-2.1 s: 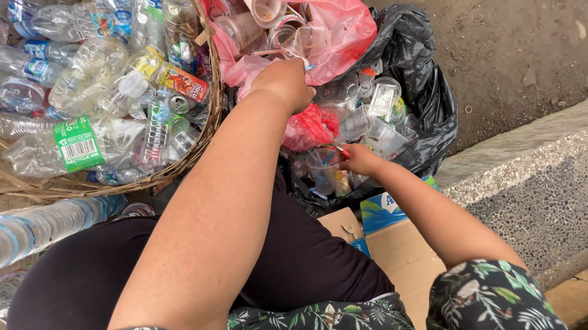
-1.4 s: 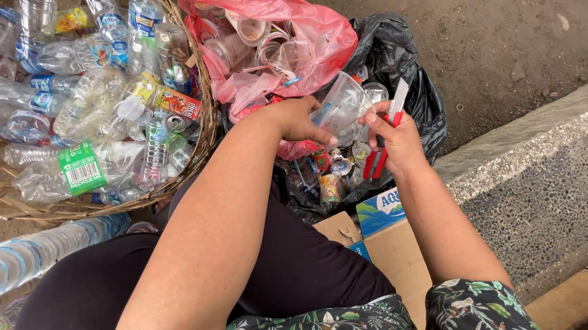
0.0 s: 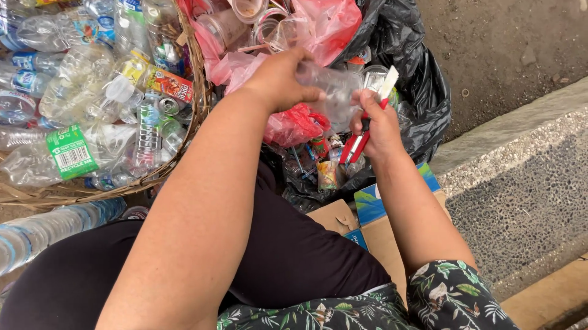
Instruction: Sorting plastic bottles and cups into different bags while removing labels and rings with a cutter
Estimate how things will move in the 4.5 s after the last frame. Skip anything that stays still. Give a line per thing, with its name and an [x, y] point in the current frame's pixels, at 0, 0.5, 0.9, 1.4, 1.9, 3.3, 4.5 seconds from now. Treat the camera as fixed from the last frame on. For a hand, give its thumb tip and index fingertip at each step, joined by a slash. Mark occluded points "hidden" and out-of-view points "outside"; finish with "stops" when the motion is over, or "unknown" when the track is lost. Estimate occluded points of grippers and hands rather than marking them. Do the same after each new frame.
red utility cutter: [366, 124] [362, 130] [365, 108] [354, 88] [329, 43] [400, 129] [431, 129]
large clear plastic cup: [331, 93] [321, 87] [331, 78] outside outside hidden hidden
left hand: [317, 100]/[309, 59] [312, 89]/[294, 59] [317, 89]/[300, 57] outside outside unknown
right hand: [368, 95]/[357, 95] [354, 102]/[350, 103] [355, 84]/[353, 83] [349, 33]/[330, 35] [314, 27]/[299, 29] [389, 110]/[392, 104] [420, 106]/[423, 116]

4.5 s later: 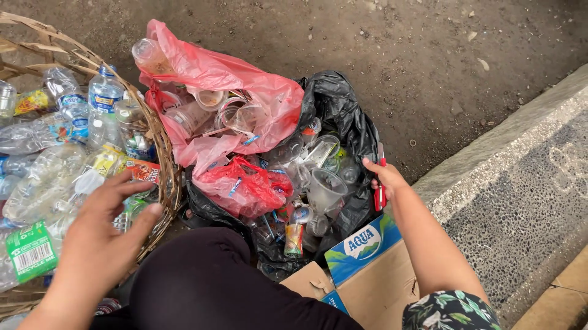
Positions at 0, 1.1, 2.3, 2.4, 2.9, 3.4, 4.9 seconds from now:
red utility cutter: [380, 182] [400, 191] [304, 163] [316, 197] [403, 168] [422, 156] [368, 182]
black trash bag: [335, 165] [329, 157] [293, 147] [297, 148] [352, 147] [352, 153] [352, 153]
left hand: [156, 213]/[148, 191] [350, 250]/[360, 231] [270, 133]/[246, 135] [266, 135]/[246, 134] [302, 133]/[291, 126] [300, 141]/[293, 131] [305, 143]/[299, 133]
right hand: [366, 162]/[372, 170] [377, 173]/[389, 166] [292, 175]/[287, 165] [291, 177]/[291, 163] [384, 138]/[391, 134] [397, 141]/[411, 138] [352, 171]/[357, 172]

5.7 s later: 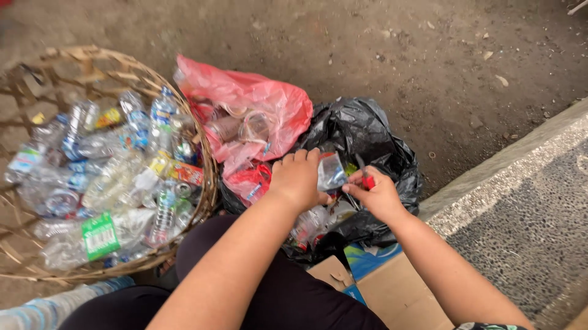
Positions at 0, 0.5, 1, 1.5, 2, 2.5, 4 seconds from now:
red utility cutter: [365, 179] [357, 199] [331, 215] [327, 216] [328, 214] [327, 211] [319, 208]
clear cup with blue film lid: [330, 171] [308, 154] [293, 141] [279, 131] [275, 133] [273, 134] [289, 140]
left hand: [326, 200]/[312, 152] [309, 173]/[303, 133] [299, 139]/[290, 116] [294, 125]/[301, 115] [291, 131]/[296, 121] [290, 141]/[290, 132] [292, 155]/[290, 130]
right hand: [344, 189]/[350, 181] [346, 180]/[335, 158] [325, 189]/[311, 158] [322, 182]/[313, 153] [319, 178]/[310, 152] [319, 181]/[310, 156] [310, 174]/[306, 151]

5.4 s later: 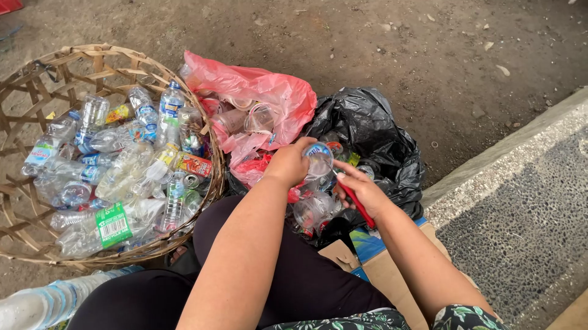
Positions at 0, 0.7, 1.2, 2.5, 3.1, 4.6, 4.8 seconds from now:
red utility cutter: [356, 200] [326, 193] [325, 184] hidden [329, 197] [354, 198] [354, 192]
clear cup with blue film lid: [315, 160] [313, 136] [301, 131] [299, 135] [303, 131] [321, 166] [325, 163]
left hand: [305, 159]/[314, 143] [309, 150]/[306, 131] [309, 149]/[310, 135] [302, 148]/[301, 135] [300, 147]/[291, 125] [300, 160]/[311, 151] [305, 156]/[310, 144]
right hand: [341, 174]/[334, 160] [326, 161]/[321, 151] [317, 164]/[319, 144] [321, 160]/[317, 144] [320, 161]/[313, 148] [334, 186]/[335, 164] [339, 179]/[340, 174]

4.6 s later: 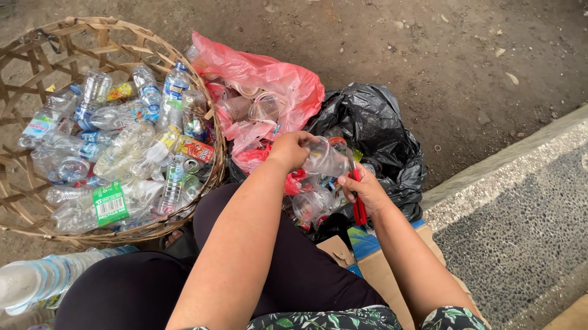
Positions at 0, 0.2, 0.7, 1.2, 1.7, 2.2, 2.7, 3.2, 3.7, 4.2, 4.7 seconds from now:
red utility cutter: [356, 192] [356, 187] [361, 161] [330, 146] [308, 156] [310, 157] [346, 167] [394, 170] [351, 147] [378, 168] [394, 188]
clear cup with blue film lid: [325, 159] [330, 155] [336, 147] outside outside outside [93, 321] hidden hidden hidden hidden
clear cup with orange film lid: [336, 142] [336, 142] [336, 142] [336, 142] [336, 142] [336, 142] [336, 142] [336, 142] [336, 142] [349, 154] [359, 177]
left hand: [305, 151]/[316, 143] [310, 147]/[316, 135] [323, 171]/[325, 136] [56, 201]/outside outside outside [91, 329]/[61, 329] unknown
right hand: [337, 180]/[339, 157] [343, 173]/[344, 168] [345, 159]/[339, 138] [311, 123]/[303, 112] [284, 131]/[278, 124] [288, 142]/[282, 135] [330, 153]/[324, 145] [380, 148]/[379, 145] [344, 151]/[349, 143] [363, 157]/[364, 158] [373, 176]/[373, 176]

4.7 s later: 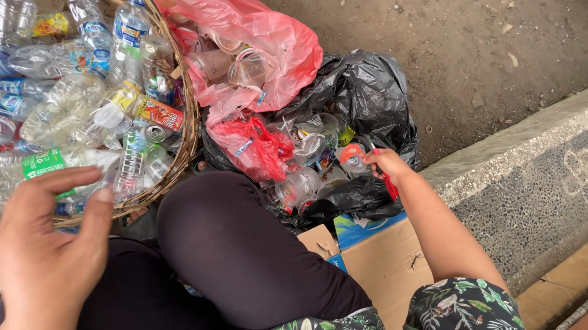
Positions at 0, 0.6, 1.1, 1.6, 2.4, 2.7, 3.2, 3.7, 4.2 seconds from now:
red utility cutter: [385, 174] [363, 135] [366, 153] [381, 120] [346, 121] [345, 122] [357, 125] [390, 147] [370, 139]
clear cup with orange film lid: [352, 159] [329, 111] [287, 90] [287, 85] [274, 96] [272, 102] [273, 110] [287, 124] [293, 119]
translucent round plastic tub: hidden hidden hidden hidden hidden hidden [344, 127] [356, 137] [350, 115]
black trash bag: [360, 133] [360, 133] [360, 133] [361, 131] [361, 120] [358, 117] [355, 125] stops
left hand: [105, 193]/[87, 181] [327, 147]/[324, 84] [284, 94]/[274, 72] [285, 94]/[275, 71] [277, 108]/[274, 92] [270, 115]/[275, 98] [268, 116]/[276, 100] [279, 117]/[284, 106] [297, 129]/[294, 105]
right hand: [367, 159]/[366, 159] [347, 118]/[345, 115] [348, 148]/[346, 134] [370, 127]/[376, 126] [347, 124]/[349, 123] [348, 126]/[351, 125] [353, 129]/[361, 130] [376, 134]/[377, 136] [357, 119]/[357, 125]

